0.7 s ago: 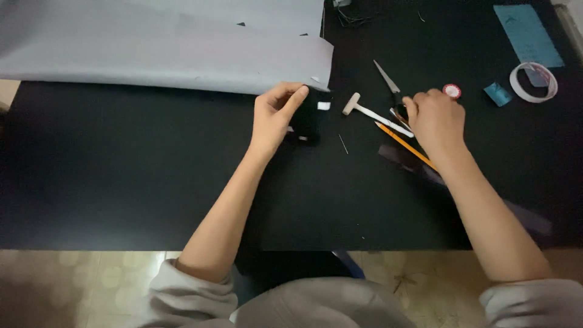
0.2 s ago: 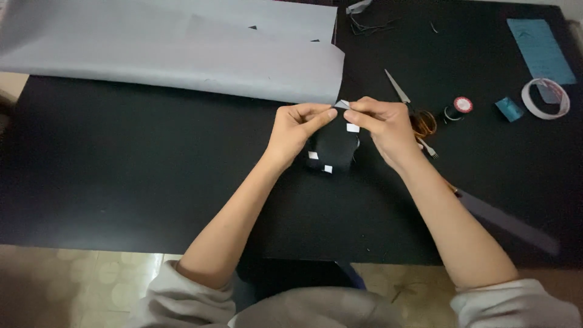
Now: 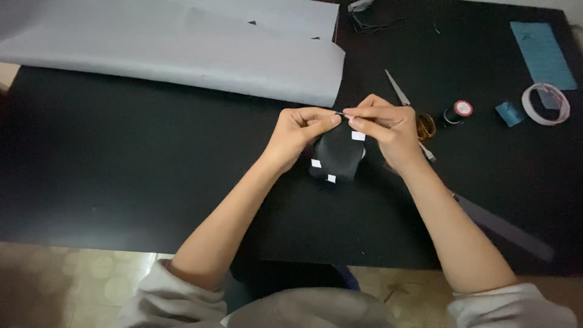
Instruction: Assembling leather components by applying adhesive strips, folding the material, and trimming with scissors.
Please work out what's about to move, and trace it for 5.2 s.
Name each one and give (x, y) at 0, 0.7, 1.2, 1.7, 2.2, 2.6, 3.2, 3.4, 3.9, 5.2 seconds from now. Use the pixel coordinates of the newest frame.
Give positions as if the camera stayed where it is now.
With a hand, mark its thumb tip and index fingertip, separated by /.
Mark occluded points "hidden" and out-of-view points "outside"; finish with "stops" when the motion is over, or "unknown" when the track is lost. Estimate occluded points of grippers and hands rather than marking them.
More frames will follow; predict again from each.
black leather piece with white tape tabs: (339, 149) (341, 144) (336, 144) (342, 145) (346, 151) (329, 119) (327, 126) (327, 126) (339, 144) (352, 148)
small white tape backing paper: (346, 116) (342, 117) (345, 120) (350, 123) (354, 126) (434, 74) (429, 109) stops
left hand: (339, 118)/(342, 113) (336, 114)/(339, 110) (343, 123)/(348, 113) (344, 121)/(349, 114) (338, 119)/(344, 115) (307, 92)/(312, 96) (310, 96)/(317, 98) (312, 98)/(317, 102) (335, 115)/(337, 109) (356, 140)/(357, 116)
right hand: (347, 121)/(347, 113) (355, 111)/(349, 108) (349, 118)/(348, 117) (354, 115)/(352, 120) (365, 118)/(361, 124) (438, 73)/(443, 71) (435, 108)/(432, 107) (431, 107)/(429, 100) (354, 113)/(348, 105) (367, 114)/(370, 118)

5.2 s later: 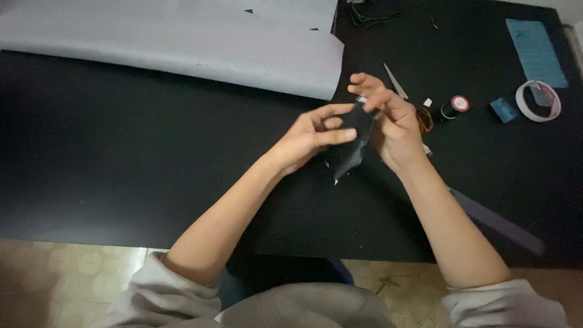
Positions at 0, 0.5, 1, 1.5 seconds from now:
black leather piece with white tape tabs: (352, 142) (335, 124) (335, 138) (341, 134)
left hand: (356, 135)/(356, 111) (344, 115)/(335, 101) (337, 108)/(334, 110) (342, 107)/(339, 105)
right hand: (367, 108)/(371, 112) (368, 98)/(362, 97) (341, 121)/(342, 113) (344, 117)/(345, 107)

